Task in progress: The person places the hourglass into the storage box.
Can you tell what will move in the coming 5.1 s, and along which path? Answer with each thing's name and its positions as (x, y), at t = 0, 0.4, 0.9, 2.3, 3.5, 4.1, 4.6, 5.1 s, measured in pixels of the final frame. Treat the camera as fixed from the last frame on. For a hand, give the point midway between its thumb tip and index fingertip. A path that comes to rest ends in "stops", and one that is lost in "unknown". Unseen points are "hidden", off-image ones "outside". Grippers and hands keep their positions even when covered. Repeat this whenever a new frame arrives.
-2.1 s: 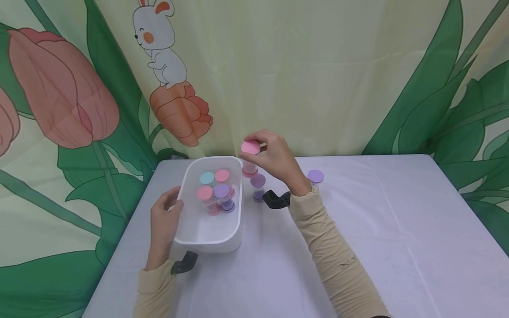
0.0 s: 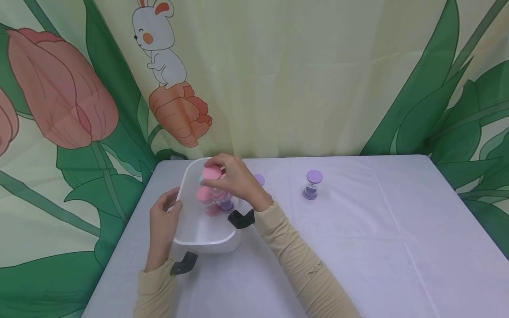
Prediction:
pink hourglass: (216, 184) (210, 188) (204, 192) (198, 208) (198, 215) (201, 216) stops
right hand: (205, 176) (200, 180) (193, 186) (186, 202) (189, 212) (190, 213) (189, 210) (201, 202)

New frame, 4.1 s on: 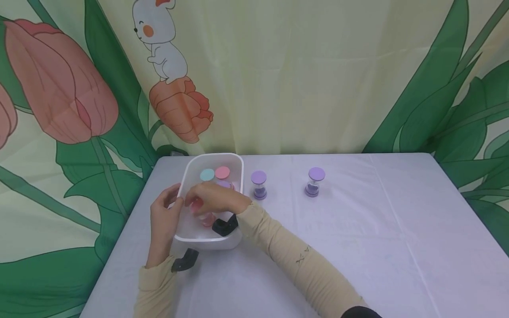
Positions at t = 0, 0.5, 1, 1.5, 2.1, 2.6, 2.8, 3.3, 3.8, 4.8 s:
purple hourglass: (259, 185) (259, 185) (259, 185) (259, 185) (259, 185) (259, 185) (259, 185) (259, 185) (260, 186) (257, 172)
right hand: (191, 210) (191, 207) (202, 200) (218, 191) (236, 177) (250, 175) (253, 177) (256, 179) (257, 181) (252, 166)

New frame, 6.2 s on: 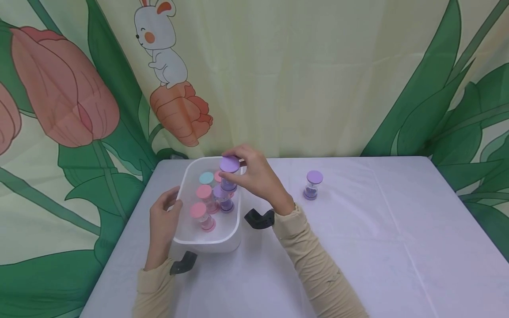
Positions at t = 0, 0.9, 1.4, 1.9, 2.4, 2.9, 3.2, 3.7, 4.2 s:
purple hourglass: (229, 173) (216, 191) (216, 197) (217, 205) (219, 210) stops
right hand: (224, 168) (210, 185) (209, 192) (210, 203) (213, 208) (212, 209) (213, 209) (214, 207) (227, 196)

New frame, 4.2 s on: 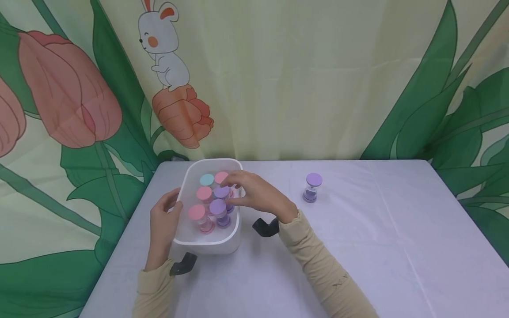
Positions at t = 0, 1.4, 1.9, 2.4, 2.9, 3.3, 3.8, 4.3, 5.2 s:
purple hourglass: (312, 187) (312, 187) (312, 187) (312, 187) (312, 188) (310, 186) (299, 177) (286, 170) (254, 167)
right hand: (226, 197) (284, 181) (300, 179) (309, 181) (313, 181) (311, 180) (301, 171) (288, 164) (254, 161)

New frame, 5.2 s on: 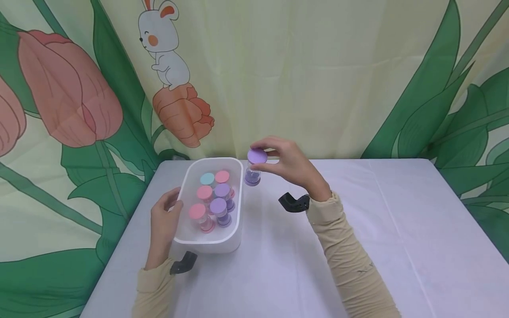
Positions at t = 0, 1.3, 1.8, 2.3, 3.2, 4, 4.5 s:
purple hourglass: (254, 167) (226, 181) (223, 192) (219, 204) (215, 219) (214, 227) (213, 231)
right hand: (255, 161) (225, 176) (219, 187) (215, 200) (211, 217) (207, 228) (208, 228)

